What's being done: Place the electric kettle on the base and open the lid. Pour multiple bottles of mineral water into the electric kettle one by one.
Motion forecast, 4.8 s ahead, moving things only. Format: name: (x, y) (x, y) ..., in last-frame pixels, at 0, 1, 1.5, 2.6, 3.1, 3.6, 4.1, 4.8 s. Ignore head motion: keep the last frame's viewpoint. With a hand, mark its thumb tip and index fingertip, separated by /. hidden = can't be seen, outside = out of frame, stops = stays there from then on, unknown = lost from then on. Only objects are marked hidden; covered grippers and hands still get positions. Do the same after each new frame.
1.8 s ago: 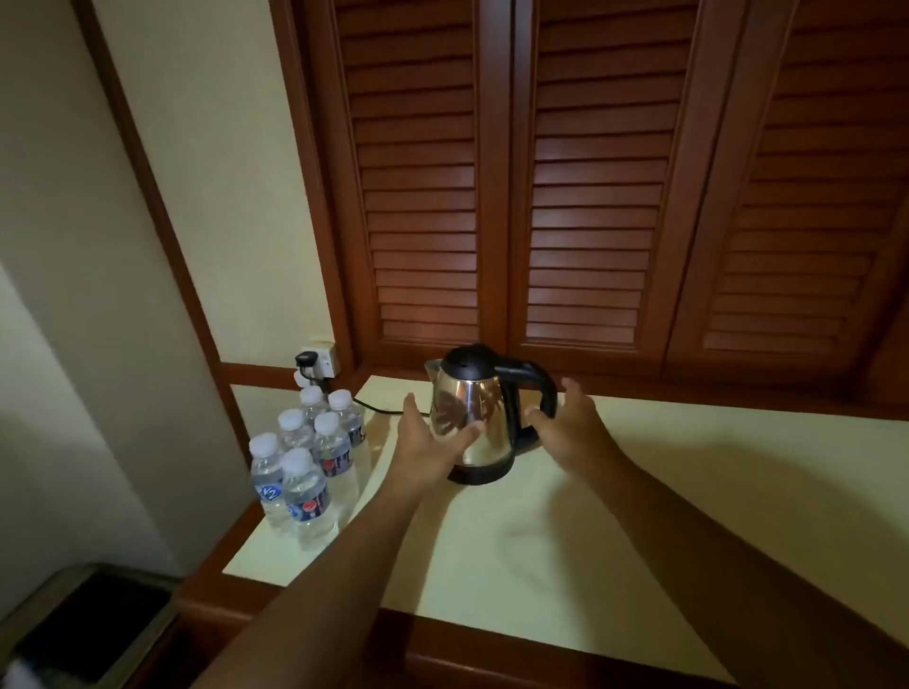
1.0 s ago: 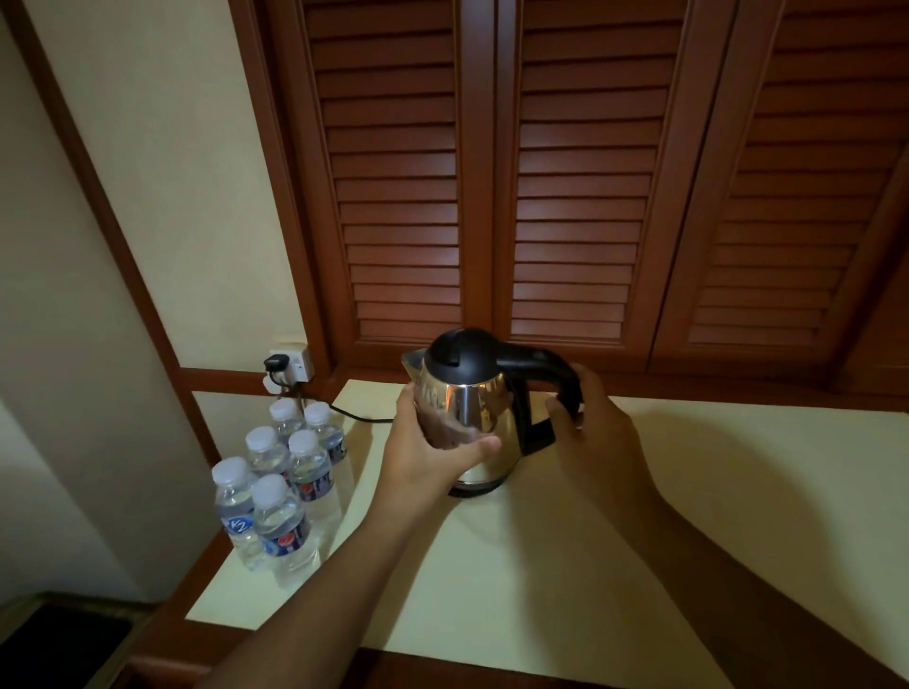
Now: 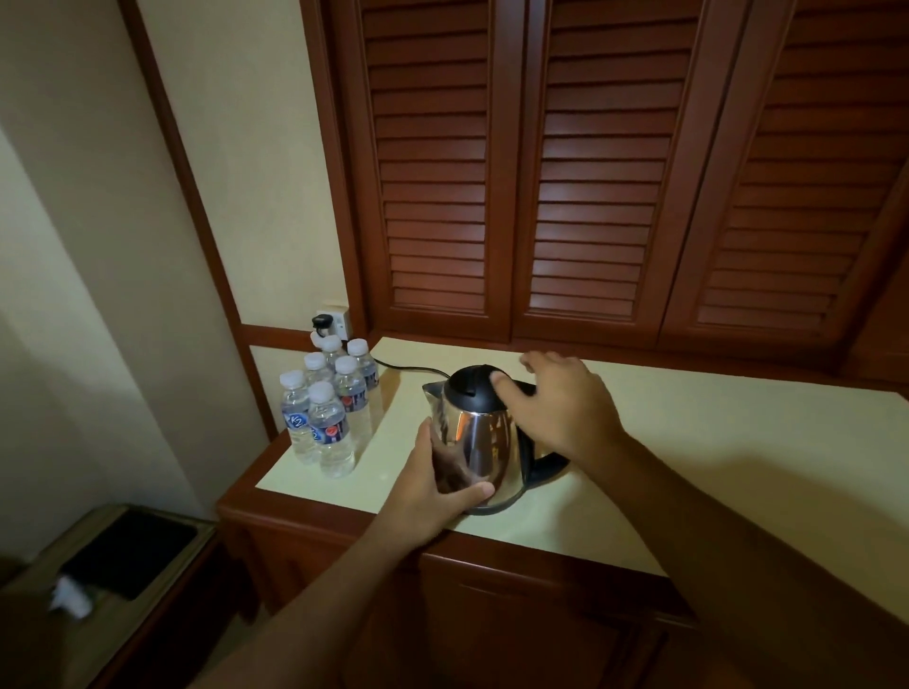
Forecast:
steel electric kettle with black lid and handle: (483, 439) (460, 434) (446, 446) stops
small clear water bottle with blue label: (331, 430) (331, 430) (331, 430) (320, 435) (405, 463) (432, 459) (415, 450) (410, 404)
white bottle cap: (321, 391) (321, 391) (321, 391) (313, 391) (387, 394) (451, 396) hidden hidden
left hand: (496, 491)/(462, 419) (467, 490)/(443, 429) (441, 477)/(435, 434) (308, 477)/(272, 428) (412, 500)/(412, 450) (419, 493)/(448, 462) (424, 482)/(427, 437) (424, 427)/(414, 386)
right hand: (499, 369)/(520, 362) (569, 375)/(551, 371) (485, 470)/(498, 438) (285, 397)/(318, 391) (358, 387)/(378, 402) (470, 405)/(428, 387) (527, 508)/(519, 499) (492, 507)/(554, 483)

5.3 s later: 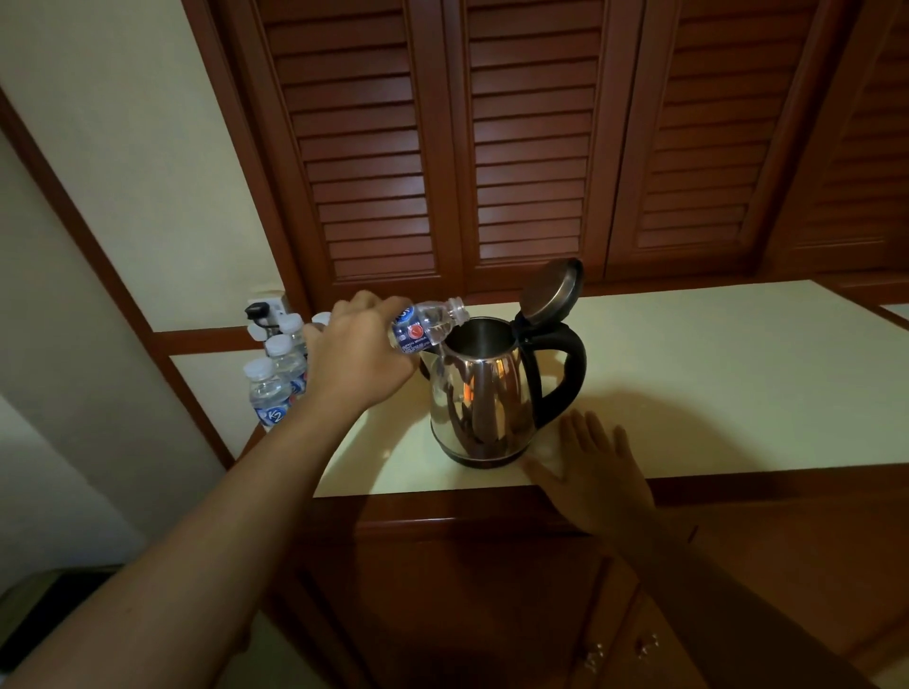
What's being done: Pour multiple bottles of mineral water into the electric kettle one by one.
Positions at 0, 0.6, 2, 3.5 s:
small clear water bottle with blue label: (409, 330) (413, 316) (437, 304) (613, 452)
white bottle cap: hidden hidden (557, 443) (662, 404)
left hand: (411, 349)/(407, 299) (392, 333)/(409, 283) (402, 317)/(439, 255) (593, 438)/(668, 504)
right hand: (527, 457)/(562, 408) (532, 451)/(561, 409) (558, 448)/(555, 430) (674, 415)/(648, 384)

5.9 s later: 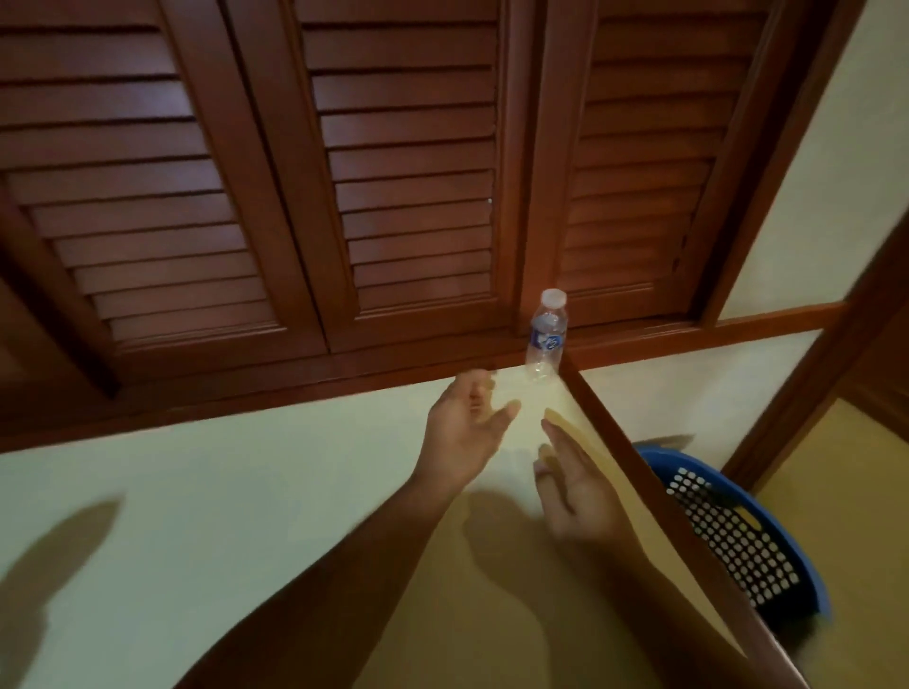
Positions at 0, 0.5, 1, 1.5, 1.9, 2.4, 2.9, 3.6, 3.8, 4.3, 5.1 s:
left hand: (525, 406)/(497, 376) outside/(80, 654) unknown
right hand: (538, 465)/(546, 423) outside/(128, 653) unknown

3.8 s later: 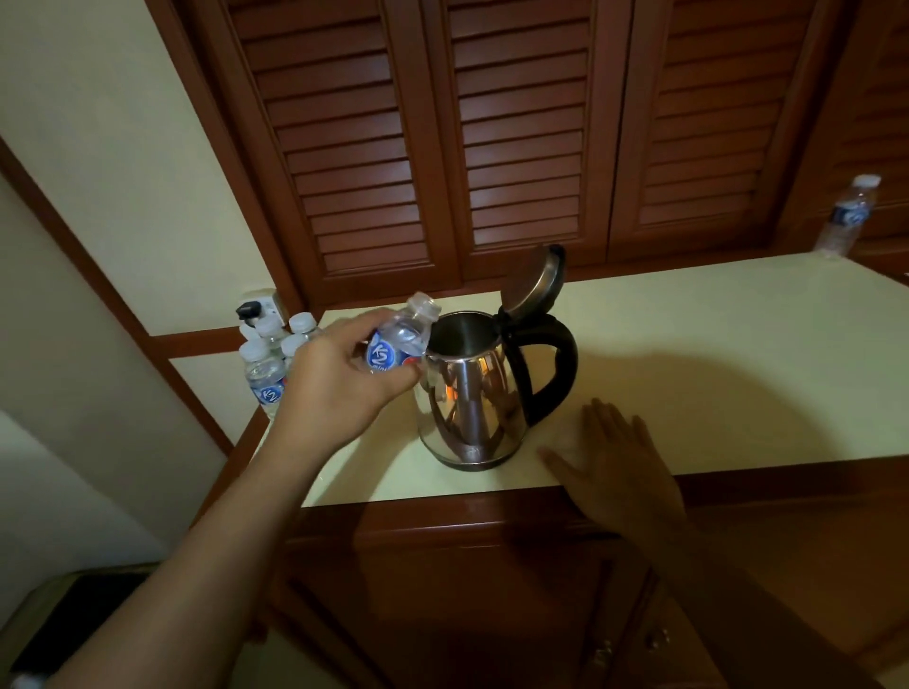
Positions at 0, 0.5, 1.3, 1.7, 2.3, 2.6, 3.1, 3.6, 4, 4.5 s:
small clear water bottle with blue label: (389, 349) (388, 330) (401, 285) (408, 280) (377, 344) (421, 444) (465, 456) (565, 463) (718, 404) (863, 255)
white bottle cap: hidden hidden hidden hidden hidden (509, 387) (510, 396) (622, 388) (802, 333) (827, 240)
left hand: (421, 366)/(398, 312) (402, 342)/(409, 286) (397, 328)/(433, 286) (405, 316)/(440, 284) (405, 364)/(385, 310) (447, 469)/(433, 416) (492, 470)/(488, 409) (569, 426)/(598, 453) (722, 385)/(767, 447) (849, 300)/(820, 255)
right hand: (547, 446)/(587, 401) (549, 449)/(578, 402) (562, 445)/(558, 418) (563, 444)/(559, 418) (575, 433)/(557, 415) (509, 392)/(515, 377) (535, 391)/(498, 356) (643, 399)/(601, 361) (775, 329)/(785, 366) (888, 214)/(899, 259)

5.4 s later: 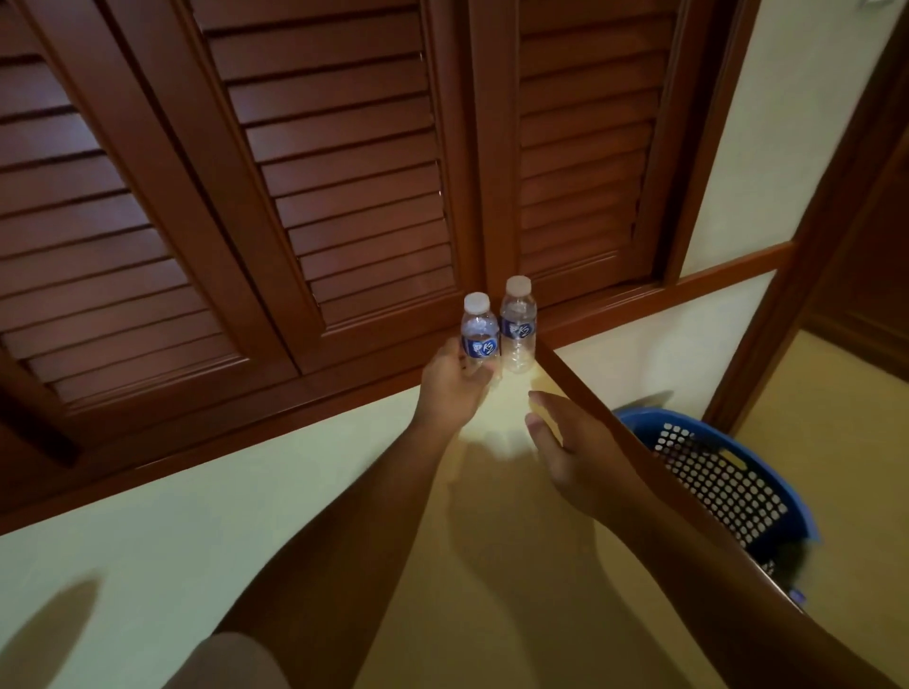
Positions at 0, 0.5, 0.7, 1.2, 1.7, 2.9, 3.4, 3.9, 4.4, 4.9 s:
small clear water bottle with blue label: (480, 342) (492, 327) stops
white bottle cap: (476, 303) (490, 288) stops
left hand: (494, 363)/(477, 343) (475, 399)/(453, 373) (391, 466)/(390, 433) outside unknown
right hand: (531, 416)/(529, 389) (503, 430)/(505, 399) (434, 469)/(426, 429) outside unknown

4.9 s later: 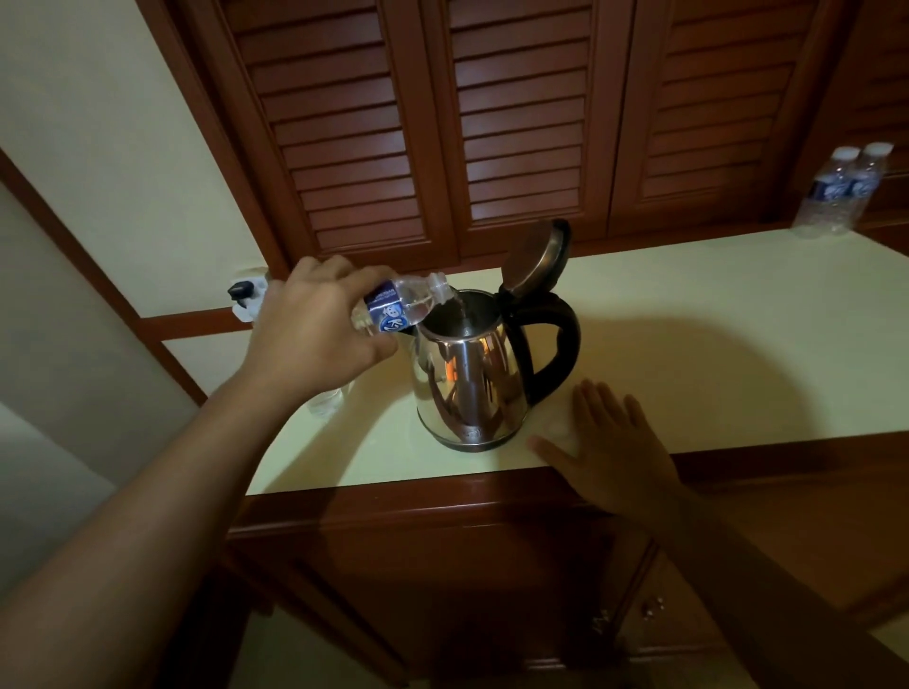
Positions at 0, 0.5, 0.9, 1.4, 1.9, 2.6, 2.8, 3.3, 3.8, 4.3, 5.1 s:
small clear water bottle with blue label: (389, 307) (390, 294) (403, 274) (411, 246) (393, 302) (505, 436) (526, 447) (603, 455) (750, 369) (846, 241) (858, 212)
white bottle cap: hidden hidden hidden (563, 422) (572, 416) (581, 397) (602, 403) (705, 318) (782, 255) (841, 205) (850, 186)
left hand: (394, 335)/(385, 266) (387, 314)/(401, 256) (380, 297)/(416, 248) (390, 276)/(436, 239) (394, 326)/(390, 253) (500, 469)/(509, 403) (491, 453)/(532, 425) (589, 443)/(625, 461) (769, 397)/(748, 330) (898, 255)/(879, 227) (900, 217)/(871, 203)
right hand: (538, 438)/(579, 382) (540, 436)/(568, 383) (544, 438)/(558, 389) (560, 431)/(556, 408) (558, 424)/(563, 404) (586, 422)/(565, 369) (611, 422)/(582, 368) (655, 350)/(687, 412) (812, 278)/(814, 326) outside outside

